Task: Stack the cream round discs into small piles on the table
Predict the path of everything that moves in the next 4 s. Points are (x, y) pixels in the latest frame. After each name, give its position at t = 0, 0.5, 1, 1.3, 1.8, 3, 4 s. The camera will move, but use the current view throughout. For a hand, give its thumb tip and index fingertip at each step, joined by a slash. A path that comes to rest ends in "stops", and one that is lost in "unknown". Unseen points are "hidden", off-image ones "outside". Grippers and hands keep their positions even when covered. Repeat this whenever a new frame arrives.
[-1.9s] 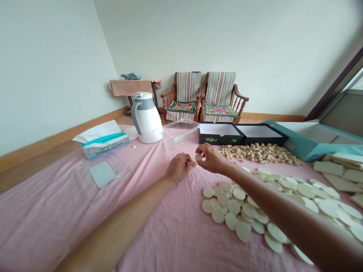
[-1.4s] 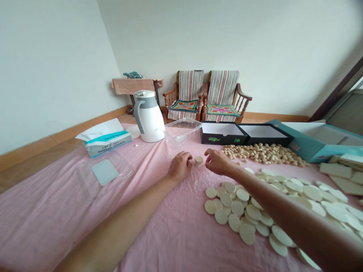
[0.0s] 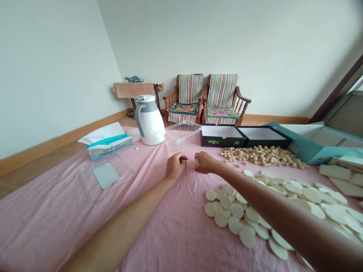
short stack of cream discs: (197, 162) (193, 154) stops
cream round disc: (197, 161) (196, 158) (195, 155) stops
cream round disc: (227, 189) (227, 189) (227, 189) (227, 189) (227, 189) (229, 185) (225, 178)
left hand: (183, 161)/(188, 160) (182, 160)/(187, 160) (182, 161)/(188, 160) (184, 160)/(187, 161) (191, 167)/(197, 167) (200, 190)/(208, 191) (200, 191)/(209, 192)
right hand: (197, 167)/(196, 162) (194, 159)/(193, 156) (193, 160)/(191, 156) (209, 156)/(205, 152) (240, 193)/(222, 186) (231, 188)/(224, 183) (224, 182)/(224, 177)

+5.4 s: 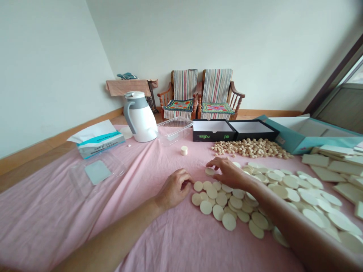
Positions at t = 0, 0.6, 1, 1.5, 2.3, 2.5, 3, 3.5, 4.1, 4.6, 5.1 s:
cream round disc: (210, 171) (210, 171) (201, 158) (183, 146) (183, 146) (183, 146) (183, 146) (183, 146) hidden hidden hidden
cream round disc: (198, 186) (198, 186) (198, 186) (198, 186) (198, 186) (198, 186) (201, 173) (195, 159) (184, 147) stops
left hand: (187, 184)/(196, 185) (187, 184)/(195, 185) (181, 178)/(188, 177) (180, 180)/(188, 178) stops
right hand: (215, 174)/(207, 168) (212, 174)/(210, 172) (202, 161)/(202, 158) (183, 148)/(185, 145) (199, 169)/(197, 167) (204, 190)/(194, 184) (209, 170)/(194, 164) (198, 163)/(194, 159) (187, 149)/(181, 144) (183, 153)/(178, 151) (184, 150)/(180, 145)

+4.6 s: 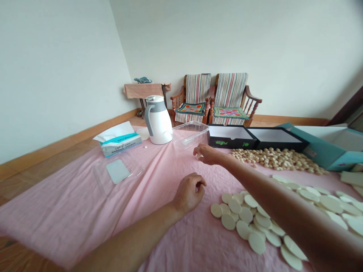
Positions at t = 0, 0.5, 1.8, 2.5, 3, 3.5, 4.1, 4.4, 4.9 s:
cream round disc: (227, 198) (227, 198) (222, 178) (205, 150) (203, 151) stops
right hand: (200, 158)/(194, 156) (202, 156)/(197, 150) (222, 180)/(217, 173) (207, 152)/(203, 148) (209, 154)/(206, 147) (209, 158)/(207, 157) (209, 162)/(206, 160) (209, 161)/(206, 160) (249, 194)/(242, 192)

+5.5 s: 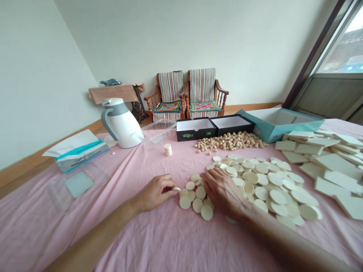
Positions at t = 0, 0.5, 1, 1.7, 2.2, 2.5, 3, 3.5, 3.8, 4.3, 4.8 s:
cream round disc: (176, 189) (180, 182) (192, 178) (189, 162) (185, 157) (182, 154) stops
cream round disc: (190, 185) (190, 185) (190, 185) (190, 185) (190, 185) (190, 186) (184, 163) (184, 153) (184, 153) (182, 152) (180, 151)
left hand: (180, 191)/(181, 194) (182, 186)/(184, 180) (195, 184)/(199, 176) (189, 166)/(189, 163) (185, 157)/(184, 155) (193, 188)/(193, 181) (184, 167)/(187, 164) (183, 155)/(184, 153) (185, 155)/(186, 157) (184, 158)/(188, 155) (197, 185)/(199, 178)

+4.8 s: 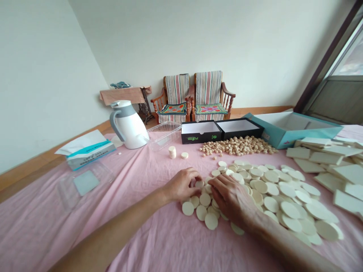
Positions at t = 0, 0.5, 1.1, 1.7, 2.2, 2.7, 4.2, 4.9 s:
cream round disc: (199, 184) (187, 154) (184, 154) (184, 154) (184, 154) (184, 154) hidden hidden
cream round disc: (188, 208) (188, 208) (188, 208) (187, 207) (190, 187) (189, 186) (183, 153) (182, 154)
left hand: (201, 190)/(204, 183) (186, 155)/(186, 154) (190, 204)/(191, 191) (187, 215)/(193, 205) (181, 181)/(183, 172) (174, 177)/(176, 175) (172, 181)/(178, 179) (172, 181)/(178, 179)
right hand: (213, 188)/(211, 191) (214, 189)/(211, 192) (213, 189)/(211, 192) (213, 190)/(212, 192) (213, 188)/(209, 189) (183, 190)/(190, 188) (184, 155)/(184, 152) (182, 156)/(182, 152)

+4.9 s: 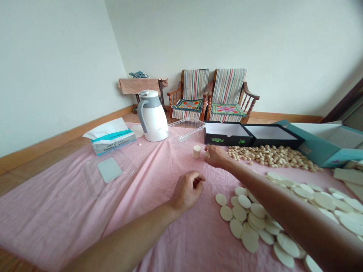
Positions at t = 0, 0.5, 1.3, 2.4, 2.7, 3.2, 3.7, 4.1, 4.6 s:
cream round disc: (221, 199) (221, 199) (216, 166) (209, 153) (209, 153) (209, 153) hidden hidden hidden
cream round disc: (240, 191) (240, 191) (240, 191) (241, 191) (229, 178) (222, 176) (209, 152) stops
right hand: (207, 157)/(206, 152) (207, 159)/(207, 151) (218, 168)/(215, 166) (249, 194)/(236, 189) (233, 179)/(234, 184) (225, 180)/(221, 176) (212, 155)/(208, 151) (224, 158)/(218, 157) (251, 200)/(239, 200)

